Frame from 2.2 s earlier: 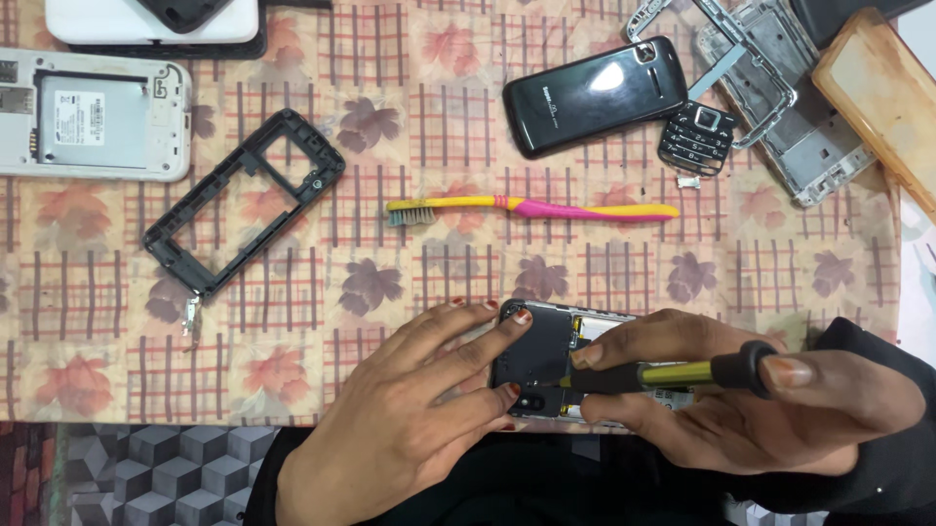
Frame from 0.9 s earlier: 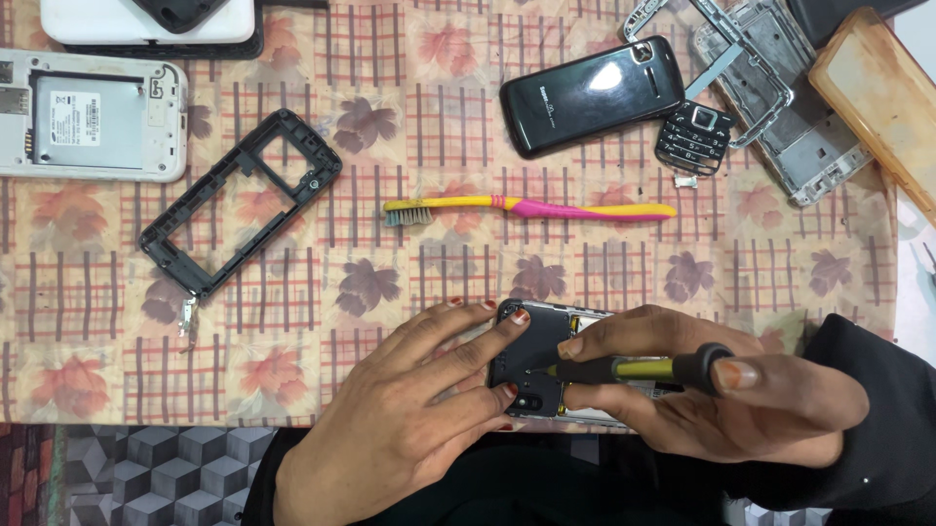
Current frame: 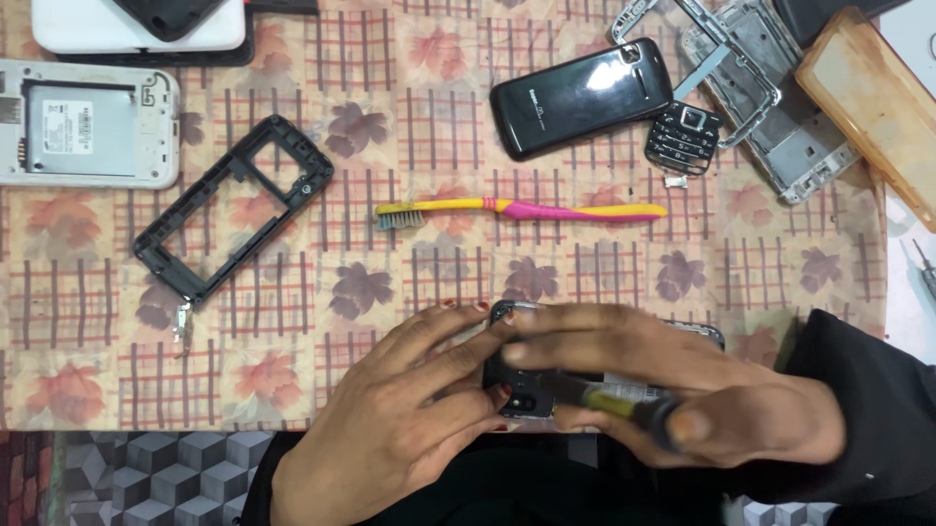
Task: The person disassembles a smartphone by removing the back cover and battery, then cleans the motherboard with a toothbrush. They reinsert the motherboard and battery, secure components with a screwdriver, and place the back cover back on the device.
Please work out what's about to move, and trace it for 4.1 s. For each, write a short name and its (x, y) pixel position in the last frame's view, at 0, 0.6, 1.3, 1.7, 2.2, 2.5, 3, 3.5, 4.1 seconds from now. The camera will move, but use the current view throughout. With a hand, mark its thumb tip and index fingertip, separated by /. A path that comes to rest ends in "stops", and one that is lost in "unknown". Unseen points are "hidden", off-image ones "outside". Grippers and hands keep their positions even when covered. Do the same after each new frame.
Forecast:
green and black screwdriver: (600, 400) (801, 277) (787, 154) (772, 172) (773, 178) (786, 274) (604, 404) (584, 395) (587, 399)
yellow and pink toothbrush: (519, 209) (519, 209) (519, 209) (521, 227) stops
left hand: (496, 434)/(496, 401) (497, 435)/(493, 395) (496, 431)/(481, 390) (498, 434)/(482, 395) (496, 433)/(478, 398) (494, 437)/(473, 404) (498, 435)/(503, 340) (503, 432)/(504, 324) (503, 437)/(506, 330)
right hand: (598, 459)/(550, 370) (678, 291)/(643, 285) (740, 176)/(871, 91) (727, 191)/(918, 109) (726, 196)/(925, 135) (721, 306)/(840, 301) (647, 423)/(583, 405) (629, 428)/(570, 398) (637, 435)/(580, 413)

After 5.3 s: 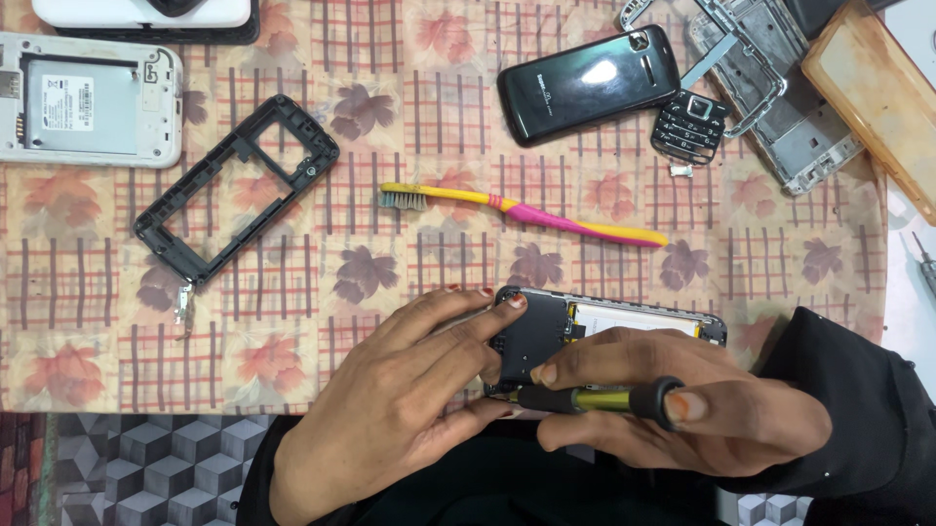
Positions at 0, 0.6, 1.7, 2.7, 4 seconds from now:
opened smartphone with exposed battery: (604, 355) (605, 353) (611, 355) (555, 324) (491, 286)
green and black screwdriver: (588, 399) (601, 407) (580, 484) (803, 189) (716, 209)
left hand: (505, 421)/(481, 376) (506, 422)/(484, 383) (498, 420)/(486, 381) (463, 383)/(439, 260) (493, 356)/(488, 288)
right hand: (640, 431)/(578, 395) (582, 482)/(595, 400) (597, 507)/(547, 430) (736, 228)/outside (711, 244)/(791, 165)

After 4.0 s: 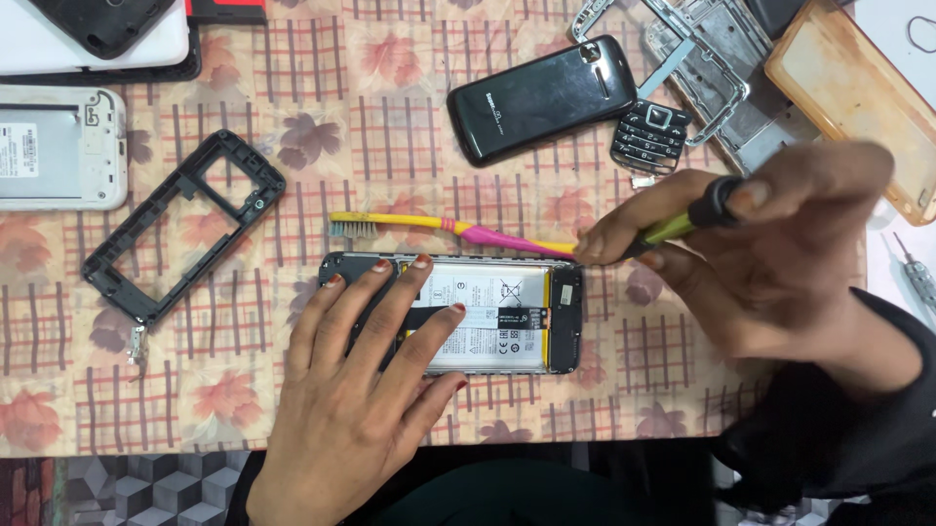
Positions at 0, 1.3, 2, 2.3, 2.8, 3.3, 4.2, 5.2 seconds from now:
green and black screwdriver: (663, 231) (662, 446) hidden hidden hidden (787, 505) (662, 239) (690, 245)
left hand: (459, 382)/(449, 313) (456, 387)/(447, 318) (458, 387)/(448, 315) (466, 382)/(457, 310) (471, 368)/(459, 299) (467, 363)/(454, 299) (529, 468)/(534, 448) (538, 514)/(557, 481)
right hand: (665, 263)/(724, 188) (690, 505)/(614, 423) (668, 482)/(630, 458) (593, 480)/(557, 443) (608, 449)/(591, 433) outside (653, 269)/(653, 247) (665, 286)/(664, 255)

